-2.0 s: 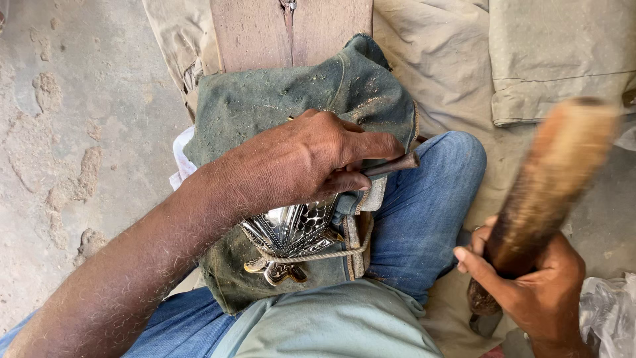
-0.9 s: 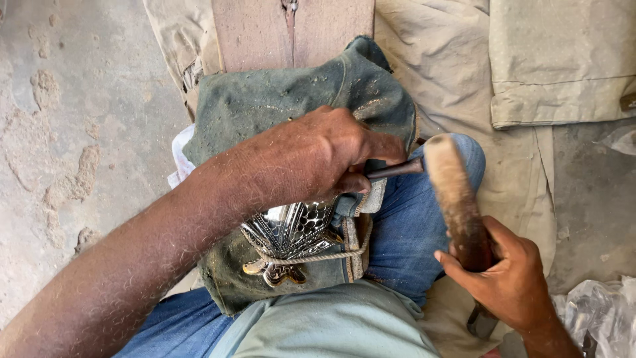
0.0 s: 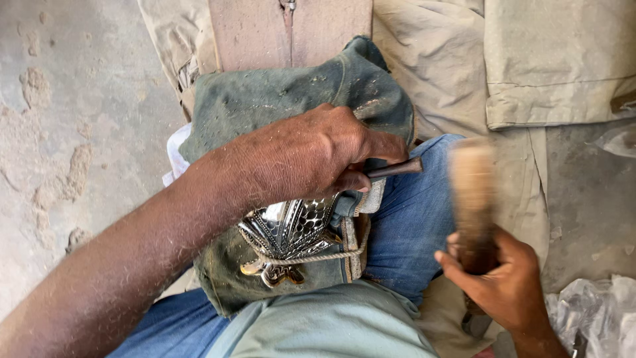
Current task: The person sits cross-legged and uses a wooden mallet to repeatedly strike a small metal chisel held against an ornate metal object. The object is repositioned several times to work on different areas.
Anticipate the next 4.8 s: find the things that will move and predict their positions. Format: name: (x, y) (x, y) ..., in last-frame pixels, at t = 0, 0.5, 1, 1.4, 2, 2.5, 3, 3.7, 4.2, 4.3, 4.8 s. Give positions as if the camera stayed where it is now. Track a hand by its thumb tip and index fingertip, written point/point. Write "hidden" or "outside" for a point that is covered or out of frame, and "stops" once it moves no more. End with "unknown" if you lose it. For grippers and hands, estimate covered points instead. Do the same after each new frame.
wooden mallet stick: (474, 214) (556, 218) (457, 214) (497, 220) (479, 235) (481, 195) (482, 148) (460, 141) (516, 119) (448, 147) (519, 117)
small metal chisel: (393, 169) (393, 171) (392, 173) (391, 175) (391, 181) (352, 131) (359, 134) stops
left hand: (379, 193)/(428, 151) (372, 197)/(414, 162) (371, 199)/(415, 162) (372, 199)/(415, 164) (368, 199)/(418, 175) (351, 158)/(346, 131) (355, 160)/(366, 118) (348, 162)/(359, 127) stops
right hand: (447, 258)/(457, 240) (466, 242)/(470, 237) (437, 269)/(454, 247) (451, 261)/(465, 248) (431, 273)/(448, 263) (451, 239)/(467, 217) (499, 200)/(524, 158) (497, 193)/(511, 141) (490, 180)/(518, 148) (497, 197)/(499, 150) (488, 182)/(517, 155)

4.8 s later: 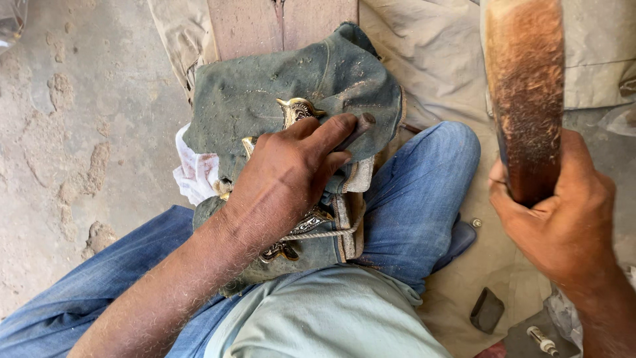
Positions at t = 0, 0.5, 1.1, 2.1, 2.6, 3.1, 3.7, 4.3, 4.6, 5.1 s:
wooden mallet stick: (527, 101) (457, 147) (462, 141) (533, 166) (492, 167) (458, 185) (525, 191) (456, 194) (487, 192) (469, 144)
small metal chisel: (354, 132) (355, 136) (357, 138) (368, 139) (374, 153) (374, 159) (379, 163) (380, 166) (356, 145) (337, 134)
left hand: (346, 159)/(354, 121) (348, 163)/(359, 126) (346, 164)/(357, 127) (358, 164)/(375, 116) (363, 174)/(383, 137) (358, 183)/(387, 144) (365, 177)/(399, 143) (374, 177)/(401, 155) (344, 172)/(357, 136) (340, 161)/(340, 120)
right hand: (495, 173)/(526, 143) (504, 187)/(500, 145) (501, 194)/(505, 151) (489, 194)/(506, 168) (459, 241)/(483, 213) (453, 242)/(476, 207) (460, 242)/(484, 219) (442, 250)/(463, 228) (443, 234)/(462, 197) (504, 202)/(517, 159)

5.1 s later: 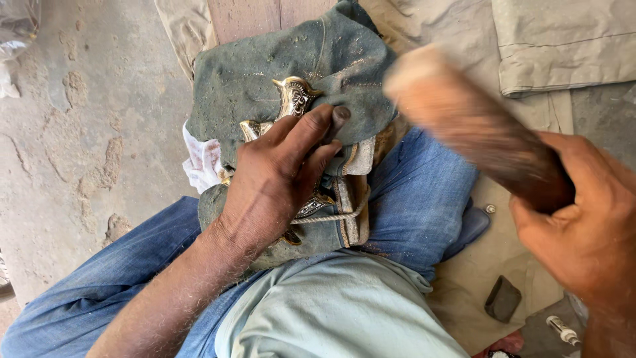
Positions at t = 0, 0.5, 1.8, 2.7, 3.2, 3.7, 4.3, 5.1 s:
wooden mallet stick: (479, 129) (454, 103) (480, 89) (527, 87) (540, 89) (514, 93) (530, 87) (484, 100)
small metal chisel: (334, 124) (337, 122) (342, 121) (341, 130) (344, 127) (345, 127) (347, 130) (350, 130)
left hand: (338, 152)/(336, 110) (336, 149)/(336, 107) (336, 153)/(339, 112) (337, 157)/(339, 120) (340, 156)/(343, 115) (337, 157)/(340, 117) (339, 156)/(348, 115) (344, 155)/(353, 115)
right hand: (519, 191)/(532, 143) (508, 169)/(518, 116) (499, 167)/(493, 128) (485, 143)/(507, 103) (482, 160)/(497, 124) (482, 164)/(499, 137) (489, 166)/(510, 129) (481, 160)/(508, 123)

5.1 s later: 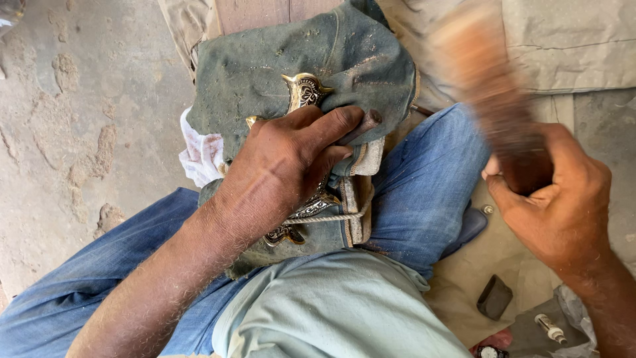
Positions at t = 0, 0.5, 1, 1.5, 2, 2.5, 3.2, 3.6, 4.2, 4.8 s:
wooden mallet stick: (494, 101) (502, 106) (457, 144) (470, 120) (572, 96) (447, 138) (441, 140) (443, 142) (547, 98) (520, 102)
small metal chisel: (360, 127) (359, 130) (357, 139) (341, 135) (346, 133) (341, 137) (341, 140) (344, 138) (354, 138) (352, 137)
left hand: (351, 153)/(364, 111) (345, 158)/(360, 119) (346, 160)/(358, 120) (338, 162)/(342, 124) (339, 162)/(341, 120) (338, 162)/(343, 121) (334, 164)/(346, 122) (339, 162)/(348, 124) (344, 165)/(351, 128) (342, 163)/(352, 121)
right hand: (488, 162)/(518, 125) (500, 177)/(517, 148) (510, 189)/(511, 152) (518, 181)/(535, 144) (509, 175)/(538, 136) (497, 172)/(505, 134) (502, 177)/(503, 142) (490, 175)/(508, 137) (490, 176)/(517, 146) (491, 170)/(516, 144)

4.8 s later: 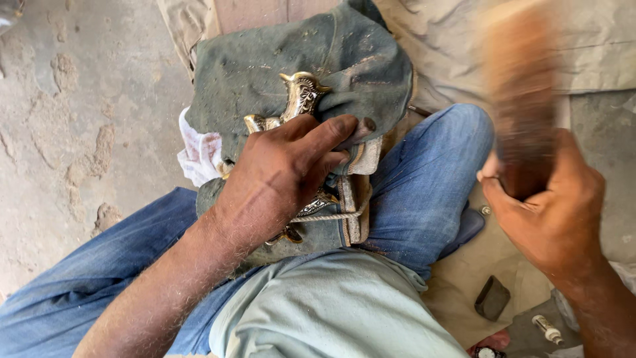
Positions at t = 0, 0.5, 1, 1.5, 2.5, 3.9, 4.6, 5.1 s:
wooden mallet stick: (522, 101) (480, 114) (454, 137) (536, 111) (440, 141) (576, 180) (388, 268) (411, 232)
small metal chisel: (356, 134) (359, 133) (358, 136) (355, 140) (357, 138) (362, 143) (267, 220) (265, 202)
ornate engraved metal object: (296, 107) (296, 107) (296, 107) (296, 107) (296, 107) (296, 107) (296, 107) (266, 163)
left hand: (345, 160)/(356, 118) (342, 161)/(356, 123) (343, 161)/(356, 126) (345, 165)/(353, 126) (345, 163)/(359, 123) (352, 163)/(366, 128) (287, 238)/(270, 215) (291, 216)/(281, 208)
right hand: (492, 168)/(518, 143) (490, 175)/(506, 144) (499, 184)/(506, 156) (482, 181)/(503, 161) (483, 194)/(490, 161) (496, 184)/(528, 171) (375, 241)/(379, 220) (346, 215)/(347, 191)

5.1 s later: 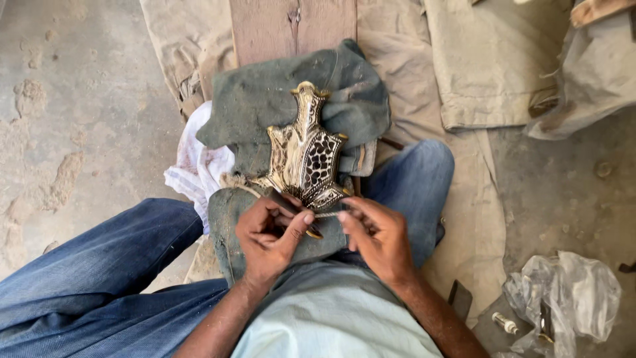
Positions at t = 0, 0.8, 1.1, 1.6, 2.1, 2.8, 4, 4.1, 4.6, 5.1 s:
wooden mallet stick: (397, 234) (413, 201) (480, 169) (545, 94) (542, 75) (548, 64) (506, 54) (446, 96) (445, 80) (518, 73)
small metal chisel: (284, 203) (346, 105) (359, 101) (369, 99) (374, 101) (342, 86) (356, 86) (360, 86) stops
ornate engraved metal object: (303, 161) (320, 180) stops
left hand: (307, 214)/(297, 208) (345, 135)/(346, 98) (356, 128)/(364, 90) (367, 119)/(378, 81) (370, 124)/(376, 89) (353, 117)/(333, 97) (359, 118)/(353, 90) (363, 117)/(357, 84) (362, 114)/(361, 79) (362, 116)/(363, 82)
right hand: (351, 215)/(349, 197) (401, 207)/(403, 192) (444, 203)/(467, 168) (482, 151)/(493, 122) (483, 145)/(491, 111) (496, 120)/(515, 80) (496, 105)/(491, 68) (497, 125)/(482, 93) (491, 130)/(483, 104) (483, 122)/(491, 97)

